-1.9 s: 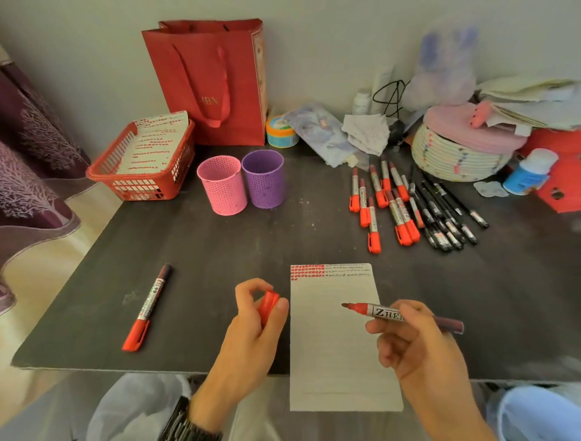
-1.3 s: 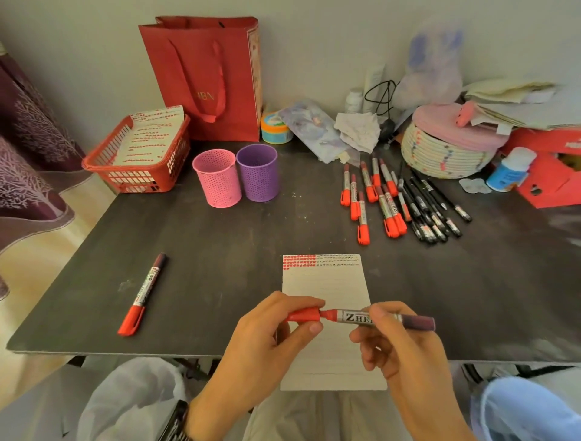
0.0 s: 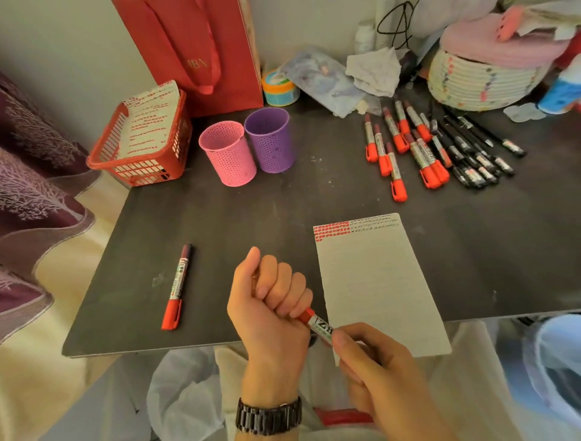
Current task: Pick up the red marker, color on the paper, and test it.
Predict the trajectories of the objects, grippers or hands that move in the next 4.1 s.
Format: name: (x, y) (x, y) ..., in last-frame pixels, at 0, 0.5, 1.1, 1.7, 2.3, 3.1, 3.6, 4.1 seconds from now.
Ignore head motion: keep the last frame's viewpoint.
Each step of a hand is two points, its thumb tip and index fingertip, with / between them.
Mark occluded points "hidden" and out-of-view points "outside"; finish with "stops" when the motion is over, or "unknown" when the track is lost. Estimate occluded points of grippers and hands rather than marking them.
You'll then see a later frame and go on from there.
red marker: (325, 331) (342, 346) (326, 317) (136, 283) (159, 284) (160, 285) (170, 272) (170, 272)
red marker cap: (306, 316) (323, 328) (280, 320) (123, 318) (151, 321) (157, 314) hidden hidden
left hand: (266, 249)/(262, 299) (283, 254)/(271, 310) (293, 309)/(307, 299) (132, 296)/(136, 290) (152, 298)/(152, 291) (167, 301)/(153, 293) (216, 269)/(200, 252) (370, 173)/(374, 144)
right hand: (333, 339)/(323, 350) (350, 353)/(342, 372) (326, 321)/(318, 300) (228, 304)/(233, 254) (230, 313)/(239, 272) (230, 311)/(235, 266) (312, 240)/(304, 213) (421, 233)/(414, 213)

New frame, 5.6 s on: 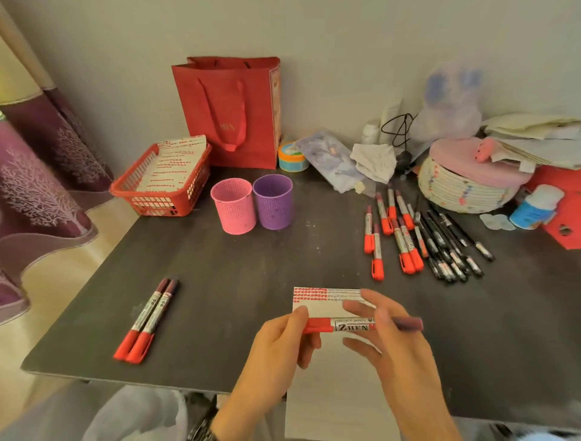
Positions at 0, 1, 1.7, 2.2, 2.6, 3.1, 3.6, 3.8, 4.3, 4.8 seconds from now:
red marker: (359, 325) (451, 317) (353, 273) (355, 290) (352, 288) (351, 289) (351, 289) (350, 290) (368, 278) (398, 345)
red marker cap: (317, 326) (251, 379) (279, 298) (284, 301) (283, 300) (281, 299) (280, 299) (279, 299) (278, 300) (263, 321)
left hand: (299, 303)/(319, 348) (250, 349)/(241, 401) (299, 310)/(295, 281) (296, 310)/(294, 286) (295, 309)/(292, 287) (296, 308)/(292, 289) (296, 308)/(293, 289) (296, 307)/(293, 289) (298, 310)/(296, 285) (283, 318)/(273, 308)
right hand: (374, 307)/(358, 295) (457, 268)/(477, 321) (319, 259)/(318, 269) (320, 276)/(327, 292) (317, 275)/(321, 289) (316, 274)/(320, 289) (317, 274)/(321, 288) (315, 275)/(319, 290) (334, 252)/(338, 272) (392, 345)/(376, 336)

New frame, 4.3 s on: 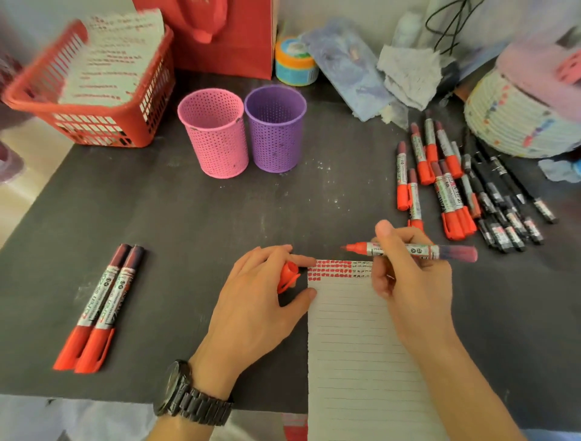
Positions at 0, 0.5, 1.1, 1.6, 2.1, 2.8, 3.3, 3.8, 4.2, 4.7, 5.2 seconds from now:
red marker: (410, 251) (481, 371) outside outside outside outside outside outside outside outside (192, 427)
red marker cap: (288, 275) (277, 325) outside outside outside outside (318, 436) outside outside outside (126, 418)
left hand: (318, 294)/(313, 258) (308, 325)/(288, 302) outside/(312, 433) outside outside outside (262, 376)/(285, 342) (280, 318)/(262, 388) (309, 337)/(277, 401) (290, 381)/(302, 410) (158, 403)/(170, 385)
right hand: (381, 222)/(381, 249) (469, 366)/(440, 346) (492, 417)/(447, 419) outside outside outside outside outside outside outside outside/(238, 327)

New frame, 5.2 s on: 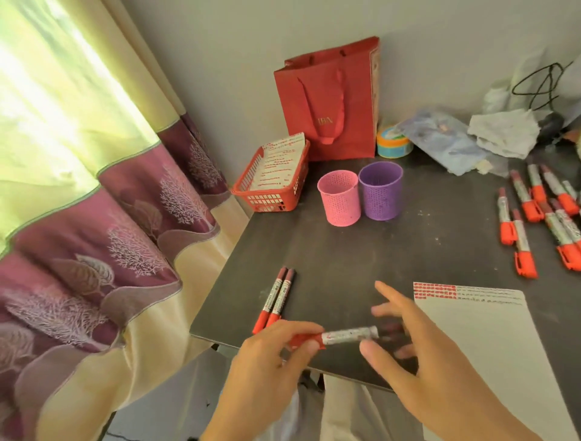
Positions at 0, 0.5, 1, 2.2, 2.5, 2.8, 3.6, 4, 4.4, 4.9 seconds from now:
red marker: (345, 336) (258, 298) (260, 295) (265, 294) stops
red marker: (505, 216) (505, 216) (505, 216) (505, 216) (505, 216) (510, 212) (543, 294) (498, 324) (476, 333) (533, 262)
red marker cap: (305, 341) hidden hidden (251, 321) stops
red marker cap: (507, 234) (507, 234) (507, 234) (507, 234) (507, 234) (510, 238) (481, 299) (448, 299) (416, 300) (382, 300)
left hand: (318, 343)/(327, 329) (250, 309)/(251, 308) (253, 308)/(252, 305) (361, 286)/(350, 259) (513, 266)/(511, 231) (525, 241)/(520, 219) (506, 297)/(531, 290) (474, 311)/(447, 342) (451, 312)/(436, 349) (373, 275)/(389, 319)
right hand: (364, 349)/(367, 288) (320, 335)/(328, 296) (323, 338)/(334, 310) (463, 289)/(452, 277) (563, 312)/(564, 277) (566, 306)/(562, 276) (573, 272)/(544, 272) (526, 272)/(548, 319) (493, 269)/(526, 314) (565, 216)/(528, 241)

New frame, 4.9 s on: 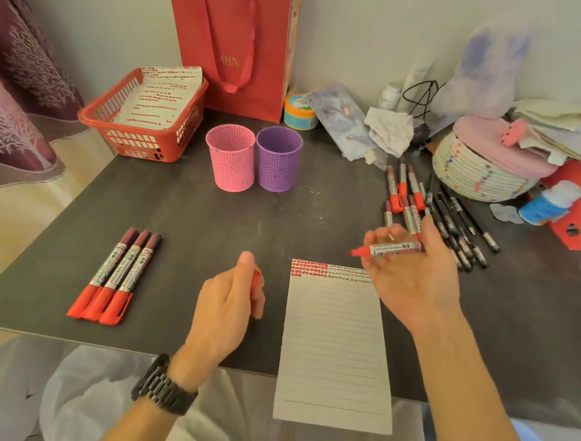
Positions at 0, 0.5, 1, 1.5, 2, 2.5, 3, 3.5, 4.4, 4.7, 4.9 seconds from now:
red marker: (392, 249) (358, 243) (348, 261) (347, 260) (347, 260) (348, 260) (354, 259) (376, 252) (380, 302) stops
red marker cap: (256, 279) (274, 263) (273, 260) (272, 260) (271, 259) (272, 259) (272, 258) (271, 260) (288, 286) (299, 287) (305, 289)
left hand: (250, 252)/(261, 300) (295, 277)/(284, 268) (300, 276)/(290, 259) (297, 279)/(285, 260) (298, 277)/(289, 258) (297, 277)/(290, 254) (295, 276)/(291, 251) (300, 281)/(293, 260) (305, 288)/(301, 275) (314, 295)/(312, 275) (316, 296)/(318, 278)
right hand: (423, 211)/(393, 230) (336, 224)/(337, 238) (326, 249)/(332, 266) (324, 249)/(329, 264) (325, 249)/(330, 264) (326, 248)/(330, 264) (332, 249)/(338, 263) (359, 228)/(356, 245) (393, 284)/(375, 304) (393, 285)/(374, 307) (386, 279)/(373, 306)

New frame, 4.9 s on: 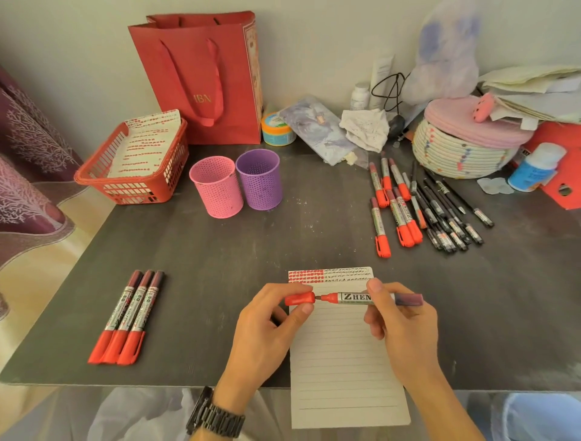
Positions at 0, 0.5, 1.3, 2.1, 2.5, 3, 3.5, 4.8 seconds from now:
red marker: (369, 298) (345, 304) (310, 321) (326, 422) (282, 411) (63, 333) (84, 317) (80, 326)
red marker cap: (300, 298) (307, 308) (281, 300) (306, 372) (248, 389) hidden hidden hidden
left hand: (309, 304)/(310, 286) (318, 311)/(318, 293) (296, 303)/(290, 269) (279, 286)/(264, 339) (253, 372)/(274, 373) (59, 351)/(62, 342) (85, 321)/(90, 318) (209, 311)/(205, 297)
right hand: (370, 276)/(365, 304) (365, 289)/(362, 296) (321, 326)/(318, 322) (331, 406)/(329, 422) (284, 396)/(280, 387) (190, 352)/(204, 311) (199, 373)/(216, 336) (288, 319)/(280, 303)

